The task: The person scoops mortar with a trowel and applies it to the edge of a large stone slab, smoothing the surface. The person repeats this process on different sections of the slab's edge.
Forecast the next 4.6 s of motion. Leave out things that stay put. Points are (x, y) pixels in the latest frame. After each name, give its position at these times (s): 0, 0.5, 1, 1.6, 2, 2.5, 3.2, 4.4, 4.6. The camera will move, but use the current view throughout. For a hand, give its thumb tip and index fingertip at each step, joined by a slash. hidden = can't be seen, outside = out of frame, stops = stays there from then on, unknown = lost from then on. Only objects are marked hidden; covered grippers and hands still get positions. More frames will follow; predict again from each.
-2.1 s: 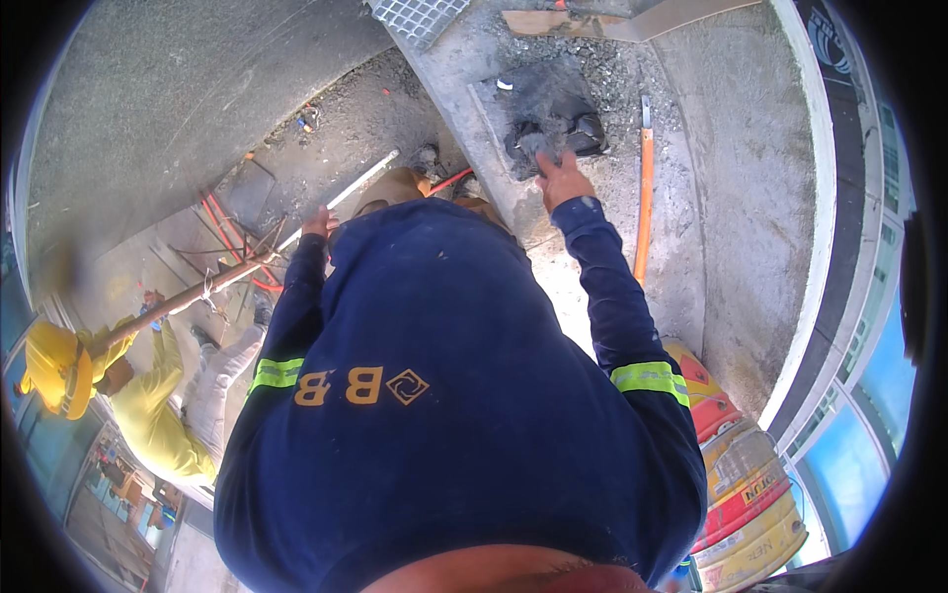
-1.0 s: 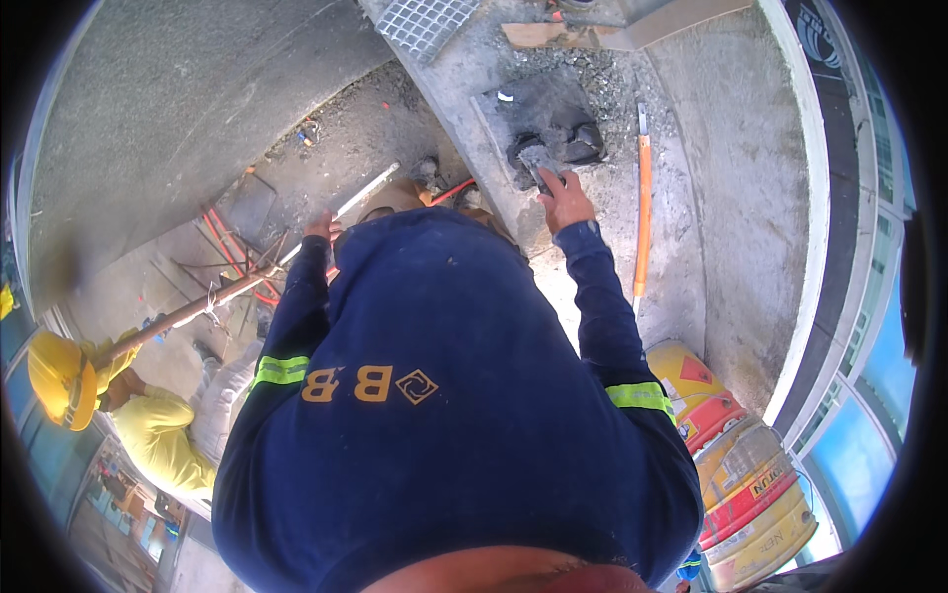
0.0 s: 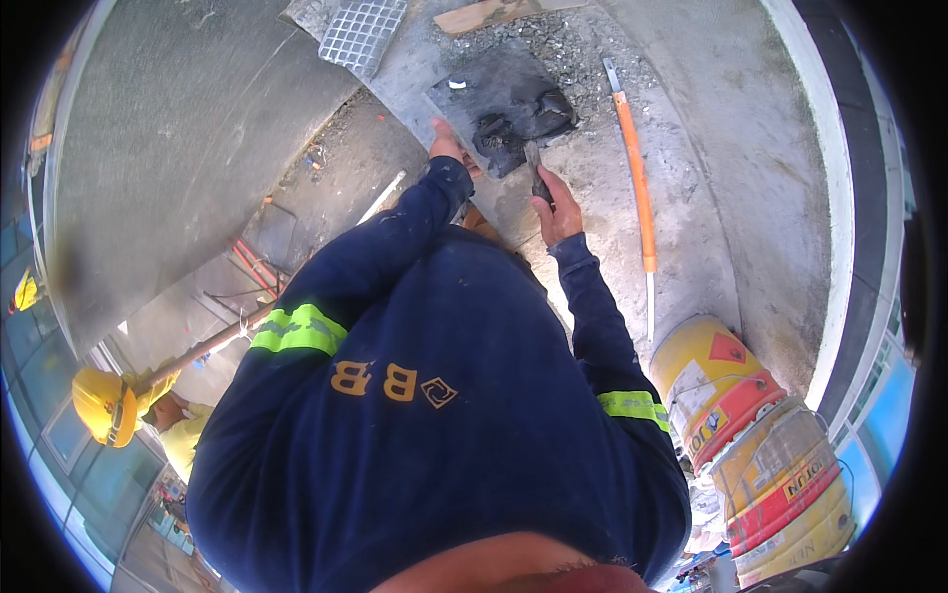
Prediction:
small putty trowel with black handle: (536, 168) (540, 152) (570, 174) (569, 181) (577, 157) (562, 152) (535, 144) (530, 128) (529, 137)
left hand: (434, 116)/(461, 135) (455, 79)/(484, 101) (460, 77)/(486, 103) (427, 111)/(453, 133) (345, 161)/(371, 170) (301, 265)/(324, 263) (301, 241)/(325, 239) stops
right hand: (533, 198)/(540, 169) (536, 186)/(543, 156) (572, 206)/(577, 177) (585, 189)/(575, 169) (592, 155)/(575, 142) (578, 150)/(558, 142) (543, 159)/(531, 132) (536, 147)/(528, 141) (539, 157)/(527, 146)

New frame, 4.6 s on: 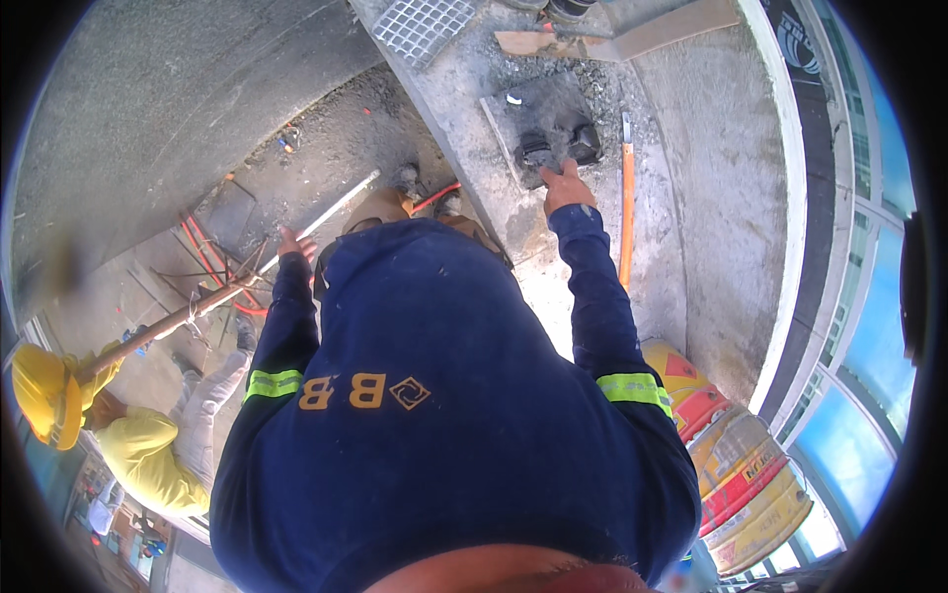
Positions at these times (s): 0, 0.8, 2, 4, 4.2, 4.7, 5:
small putty trowel with black handle: (548, 166) (576, 200) (316, 301) (207, 527) (196, 520) (158, 501) (160, 499)
left hand: (280, 226)/(302, 228) (259, 225)/(278, 231) (345, 387)/(359, 377) (274, 529)/(276, 520) (251, 515)/(254, 506) (240, 483)/(243, 480) (210, 467)/(215, 464)
right hand: (554, 186)/(543, 174) (584, 209)/(584, 177) (312, 283)/(307, 316) (199, 522)/(211, 531) (189, 516)/(200, 524) (153, 497)/(157, 501) (157, 496)/(157, 499)

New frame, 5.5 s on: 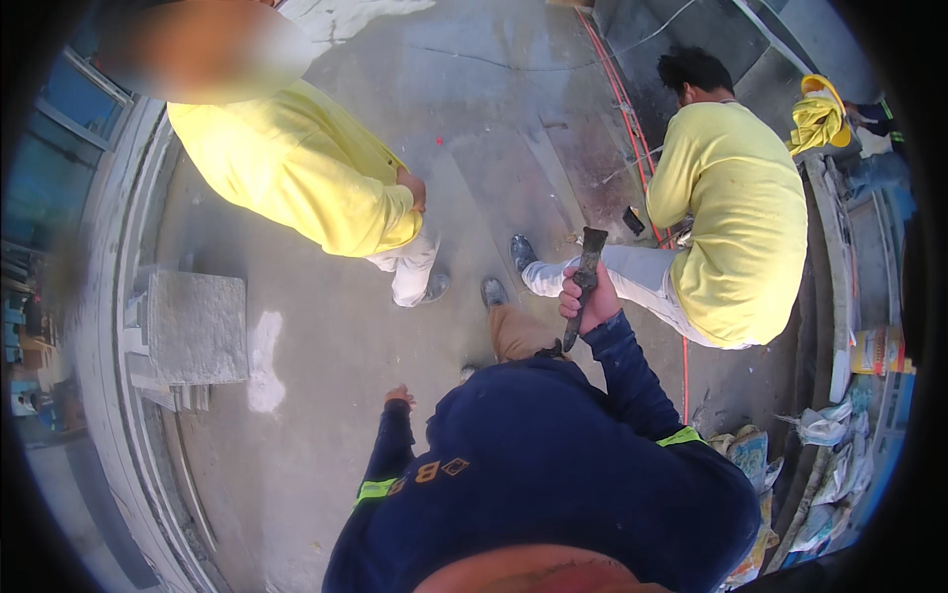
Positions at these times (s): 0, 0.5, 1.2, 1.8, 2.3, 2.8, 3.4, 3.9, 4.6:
small putty trowel with black handle: (587, 273) (569, 162) (569, 56) (575, 109) (565, 50) outside outside outside outside
left hand: (402, 381)/(408, 386) (404, 334)/(411, 342) (403, 222)/(406, 229) (446, 59)/(446, 68) (448, 4)/(448, 10) (462, 37)/(456, 40) outside outside outside
right hand: (602, 257)/(572, 272) (576, 150)/(551, 158) (577, 49)/(556, 52) (580, 97)/(568, 110) (573, 45)/(564, 55) outside outside outside outside

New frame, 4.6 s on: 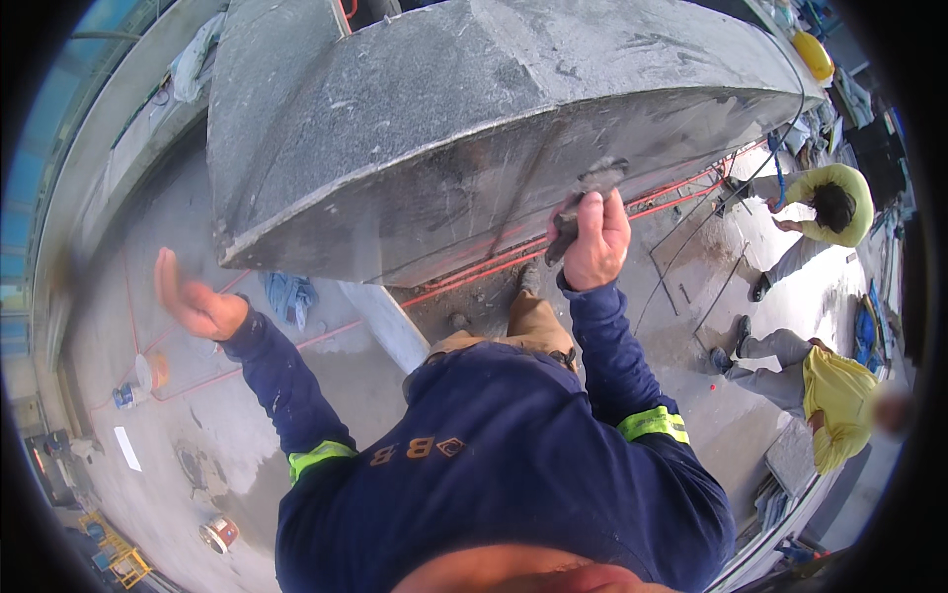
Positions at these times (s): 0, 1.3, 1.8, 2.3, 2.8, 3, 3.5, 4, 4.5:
small putty trowel with black handle: (584, 202) (622, 259) (603, 256) (550, 171) (537, 158) (535, 157) (538, 156) (542, 162) (512, 171)
left hand: (181, 285)/(170, 252) (197, 298)/(183, 262) (213, 284)/(201, 250) (208, 273)/(206, 238) stops
right hand: (592, 192)/(578, 199) (663, 241)/(634, 241) (639, 240)/(612, 241) (554, 159)/(543, 175) (541, 147)/(532, 165) (539, 146)/(531, 168) (541, 145)/(536, 176) (544, 151)/(538, 178) (512, 162)/(517, 192)

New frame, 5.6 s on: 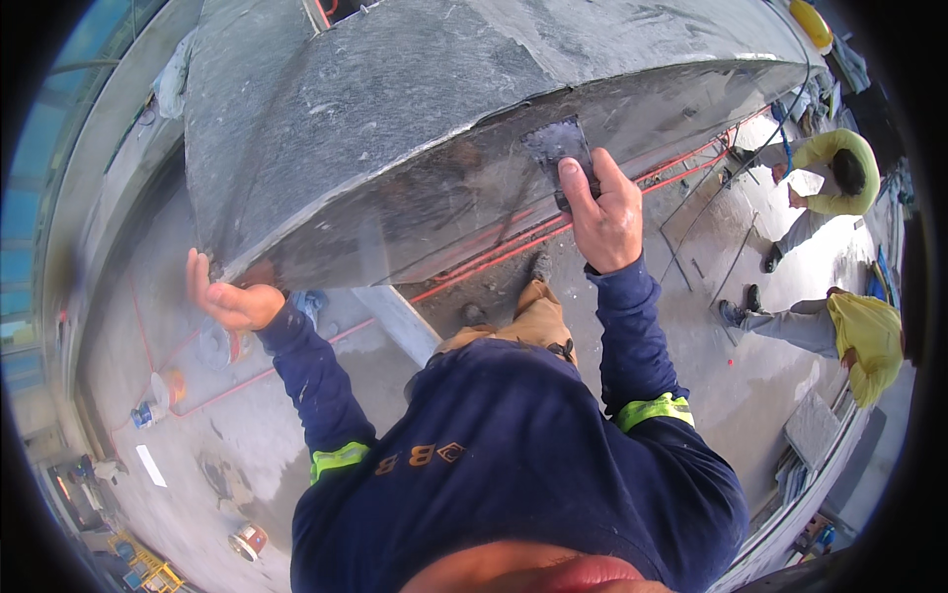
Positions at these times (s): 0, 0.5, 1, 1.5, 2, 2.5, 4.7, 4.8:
small putty trowel with black handle: (563, 163) (545, 143) (571, 166) (477, 165) (533, 181) (499, 156) (578, 119) (553, 113)
right hand: (561, 164)/(579, 187) (552, 148)/(587, 159) (571, 159)/(588, 192) (477, 151)/(483, 182) (535, 188)/(562, 205) (510, 166)/(549, 178) (600, 133)/(587, 90) (577, 117)/(557, 74)

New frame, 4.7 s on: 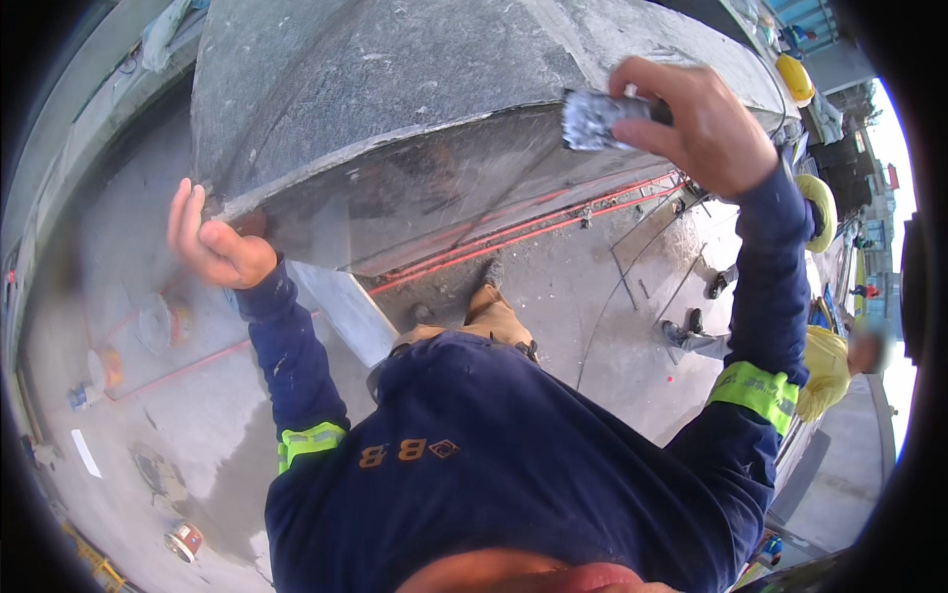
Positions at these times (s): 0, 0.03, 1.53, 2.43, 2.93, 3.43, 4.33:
small putty trowel with black handle: (613, 119) (595, 109) (599, 59) (566, 176) (586, 175) (527, 198) (495, 174)
right hand: (629, 134)/(626, 97) (614, 117)/(606, 79) (611, 58)/(603, 35) (583, 156)/(588, 134) (610, 142)/(585, 131) (546, 162)/(523, 144) (464, 191)/(510, 158)

